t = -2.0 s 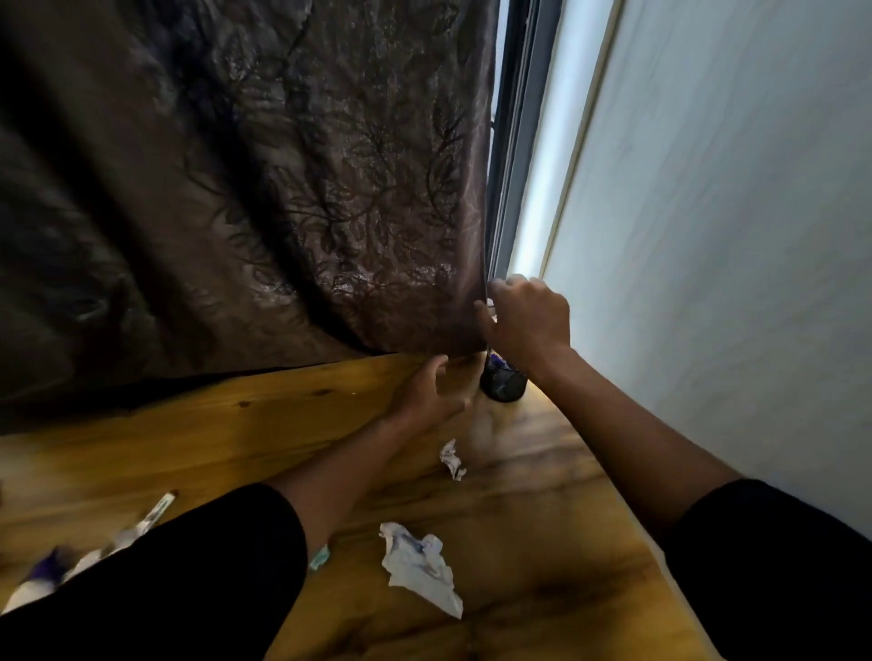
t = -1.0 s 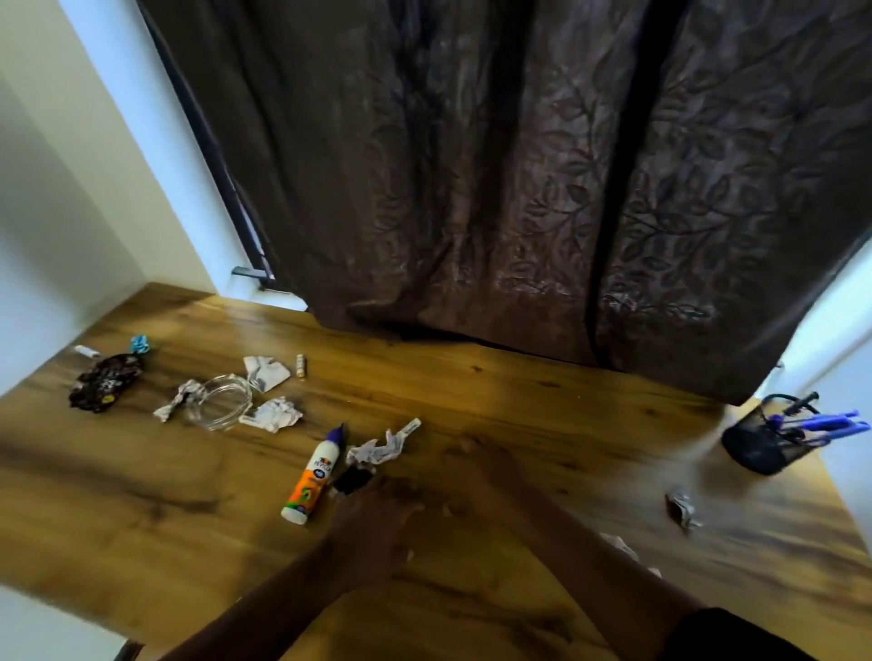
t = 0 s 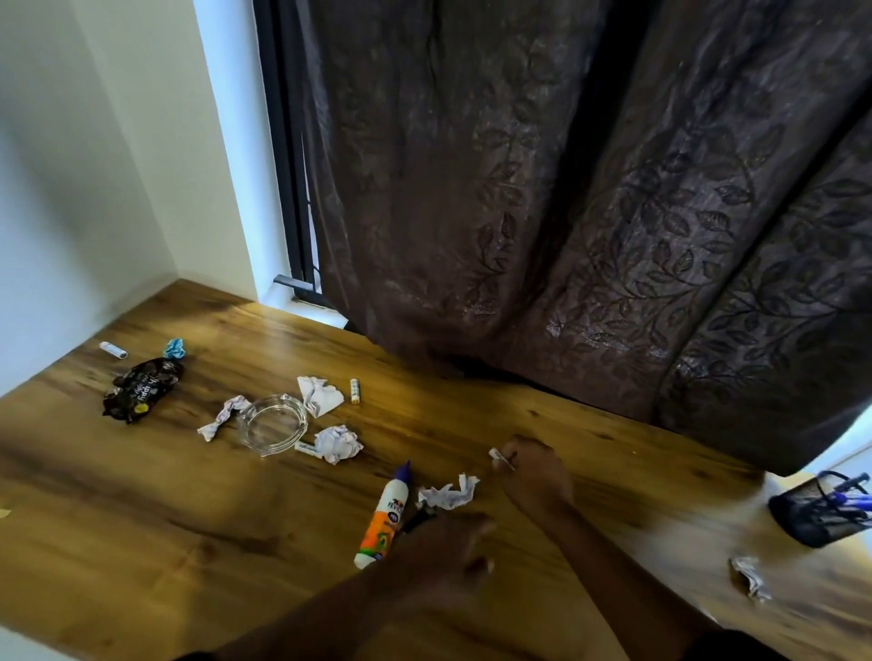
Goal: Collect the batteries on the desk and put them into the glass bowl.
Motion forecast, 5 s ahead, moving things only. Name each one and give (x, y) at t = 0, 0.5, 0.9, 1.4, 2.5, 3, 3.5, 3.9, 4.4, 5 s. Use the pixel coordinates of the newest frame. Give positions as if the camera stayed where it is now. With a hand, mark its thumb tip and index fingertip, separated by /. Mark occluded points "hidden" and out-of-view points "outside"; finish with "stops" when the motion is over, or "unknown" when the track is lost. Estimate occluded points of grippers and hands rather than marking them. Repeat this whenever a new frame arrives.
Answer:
white battery: (500, 458) (356, 445) (304, 467) (302, 478) (244, 529) (231, 532) (212, 511) (139, 504) (89, 489) (77, 498)
white battery: (354, 390) (354, 390) (354, 390) (360, 385) (221, 539) (210, 543) (196, 519) (119, 515) (69, 498) (55, 511)
white battery: (308, 448) (308, 448) (308, 448) (308, 448) (308, 448) (268, 456) (216, 497) (142, 491) (93, 476) (80, 485)
white battery: (113, 350) (113, 350) (113, 350) (113, 350) (113, 350) (113, 350) (113, 350) (113, 350) (113, 350) (88, 352)
left hand: (496, 558)/(498, 511) (347, 414)/(377, 417) (296, 435)/(323, 436) (295, 443)/(323, 447) (213, 494)/(256, 486) (201, 499)/(246, 489) (180, 486)/(218, 473) (87, 485)/(141, 463) (34, 476)/(95, 450) (9, 491)/(79, 462)
right hand: (496, 455)/(502, 464) (352, 425)/(363, 428) (351, 388)/(355, 371) (357, 395)/(355, 379) (296, 447)/(305, 442) (260, 464)/(280, 459) (198, 475)/(211, 478) (146, 408)/(145, 403) (125, 355)/(126, 355) (103, 354)/(113, 352)

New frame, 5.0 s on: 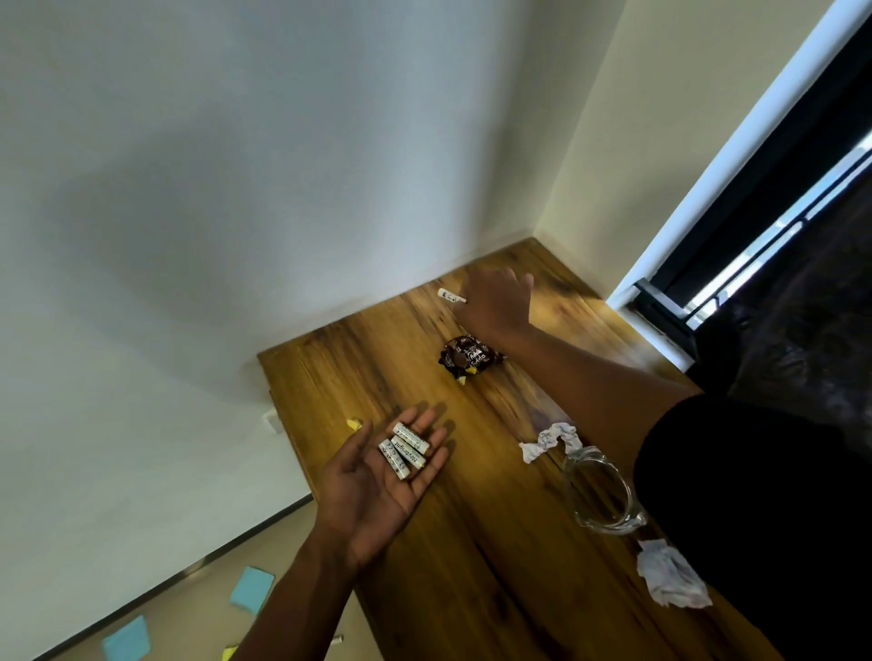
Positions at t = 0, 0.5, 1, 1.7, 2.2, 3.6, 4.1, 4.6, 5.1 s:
white battery: (407, 451) (388, 552) outside outside outside outside outside outside outside
white battery: (394, 459) (375, 563) outside outside outside outside outside outside outside
white battery: (411, 438) (397, 537) outside outside outside outside outside hidden hidden
white battery: (451, 296) (402, 491) outside outside outside outside outside hidden hidden
white battery: (335, 641) (335, 641) (335, 641) (335, 641) (335, 641) (238, 631) outside outside outside
left hand: (375, 423)/(422, 419) (375, 453)/(427, 445) outside/(402, 637) outside outside outside/(210, 645) outside outside outside
right hand: (465, 306)/(473, 308) (404, 500)/(418, 494) outside outside outside (238, 634)/(240, 625) outside outside outside

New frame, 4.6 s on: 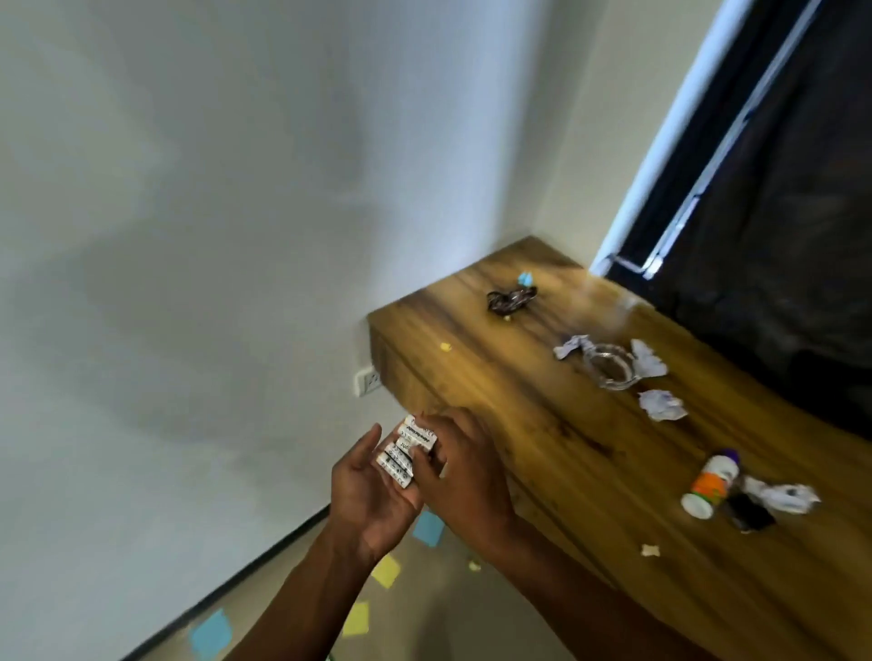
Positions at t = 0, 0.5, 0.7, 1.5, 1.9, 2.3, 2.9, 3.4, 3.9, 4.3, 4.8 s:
white battery: (398, 461) (550, 451) (600, 440) hidden hidden hidden hidden hidden hidden hidden hidden
white battery: (392, 469) (542, 456) (592, 443) hidden hidden hidden hidden hidden hidden hidden hidden
white battery: (421, 431) (585, 438) (633, 426) hidden hidden hidden hidden hidden hidden hidden hidden
left hand: (387, 431)/(427, 424) (562, 427)/(588, 438) (620, 427)/(632, 432) (632, 326)/(637, 339) (626, 326)/(642, 341) (633, 319)/(645, 345) (634, 322)/(634, 337) (623, 355)/(614, 352) (631, 372)/(624, 350) (618, 370)/(615, 355) (607, 367)/(614, 353)
right hand: (418, 450)/(418, 417) (568, 447)/(574, 419) (613, 434)/(618, 410) (621, 347)/(609, 334) (627, 337)/(617, 338) (621, 342)/(617, 346) (630, 356)/(626, 354) (624, 349)/(628, 352) (631, 353)/(629, 358) stops

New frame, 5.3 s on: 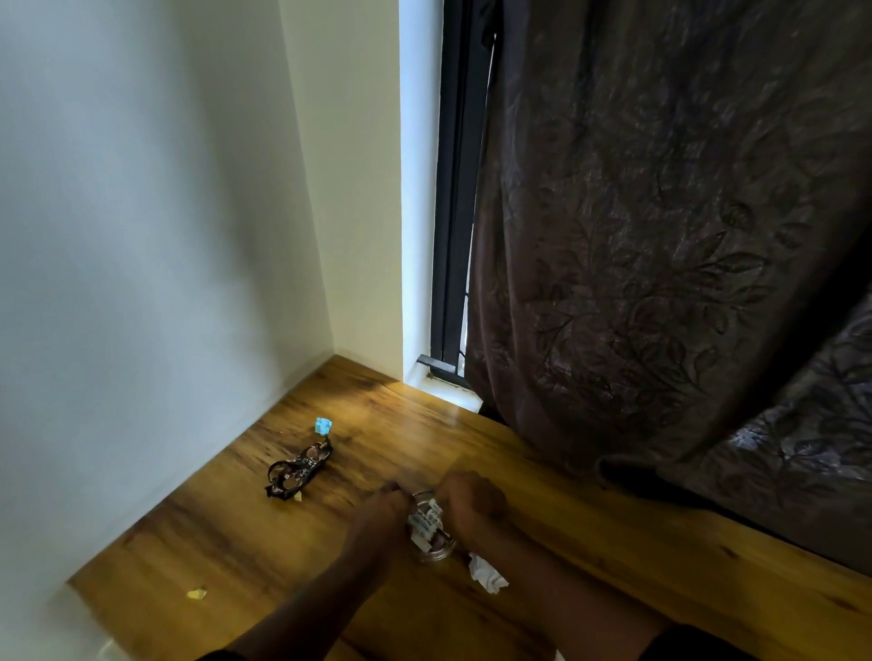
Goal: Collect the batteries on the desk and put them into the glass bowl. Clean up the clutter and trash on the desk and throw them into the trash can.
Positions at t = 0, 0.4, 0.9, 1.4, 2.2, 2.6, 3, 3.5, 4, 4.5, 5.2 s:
left hand: (424, 527)/(424, 514) (420, 527)/(414, 511) (411, 550)/(413, 522) outside/(391, 593) outside outside outside outside outside outside outside
right hand: (452, 499)/(455, 498) (456, 495)/(453, 495) (438, 536)/(441, 495) (421, 596)/(415, 550) outside outside outside outside outside outside outside

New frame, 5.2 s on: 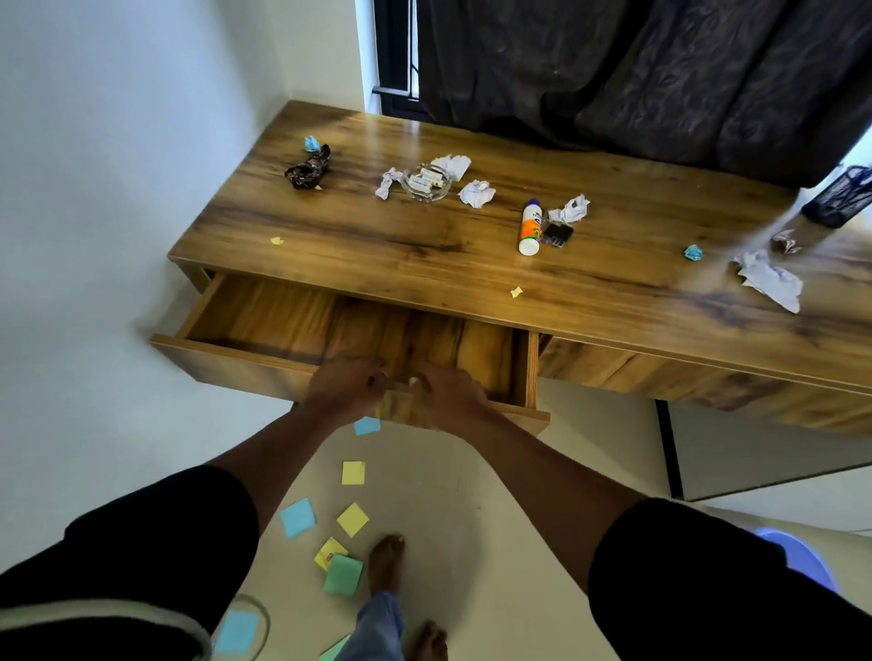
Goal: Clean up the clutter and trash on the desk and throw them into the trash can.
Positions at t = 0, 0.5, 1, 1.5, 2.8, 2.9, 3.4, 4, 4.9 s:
wooden desk drawer: (357, 348) (356, 350) (351, 371) (346, 391) (349, 418) stops
left hand: (383, 370)/(382, 377) (382, 381)/(372, 389) (369, 440)/(368, 429) (369, 532)/(359, 468) (369, 555)/(336, 576) (371, 556)/(337, 579) (369, 507)/(353, 513) (392, 262)/(395, 263) (444, 201)/(433, 158)
right hand: (411, 377)/(416, 383) (410, 396)/(419, 409) (401, 447)/(415, 457) (390, 499)/(402, 485) (362, 592)/(391, 559) (363, 592)/(386, 557) (426, 508)/(432, 510) (433, 251)/(430, 251) (423, 249)/(447, 218)

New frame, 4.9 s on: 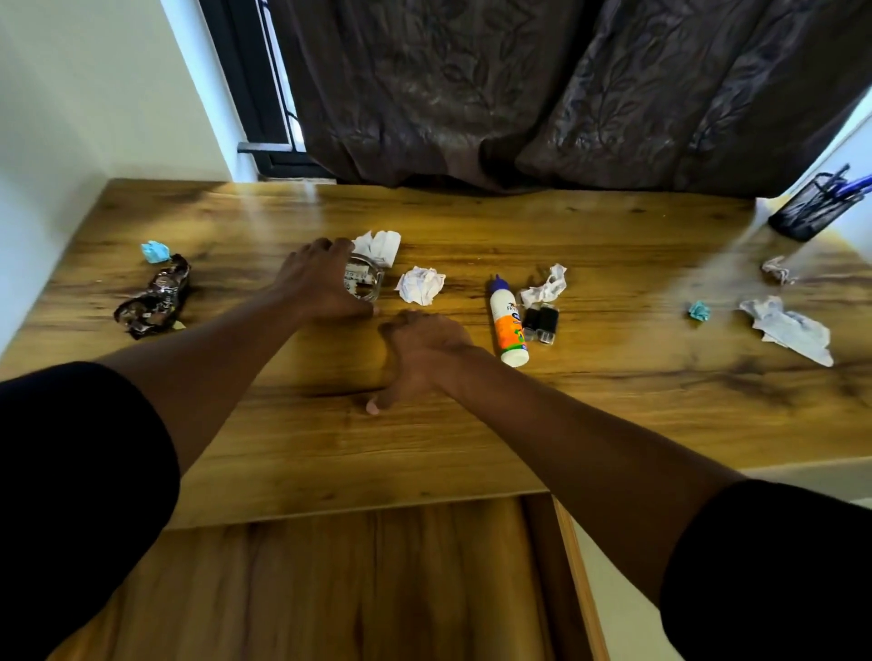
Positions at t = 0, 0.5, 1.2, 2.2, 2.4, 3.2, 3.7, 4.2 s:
clear glass bowl: (358, 278) (327, 297) outside outside outside stops
white and orange glue bottle: (507, 323) (507, 323) (507, 323) (507, 323) (507, 323) (507, 310) (447, 372) (427, 613)
left hand: (381, 310)/(349, 246) (350, 344)/(323, 257) outside/(345, 607) outside/(329, 585) outside/(327, 575) (382, 489)/(338, 396) (392, 493)/(340, 396) (386, 500)/(337, 402)
right hand: (370, 407)/(391, 335) (368, 413)/(389, 332) (401, 505)/(393, 408) (402, 503)/(396, 412) (400, 492)/(404, 415) (498, 342)/(527, 315) (439, 415)/(465, 388) outside/(443, 616)

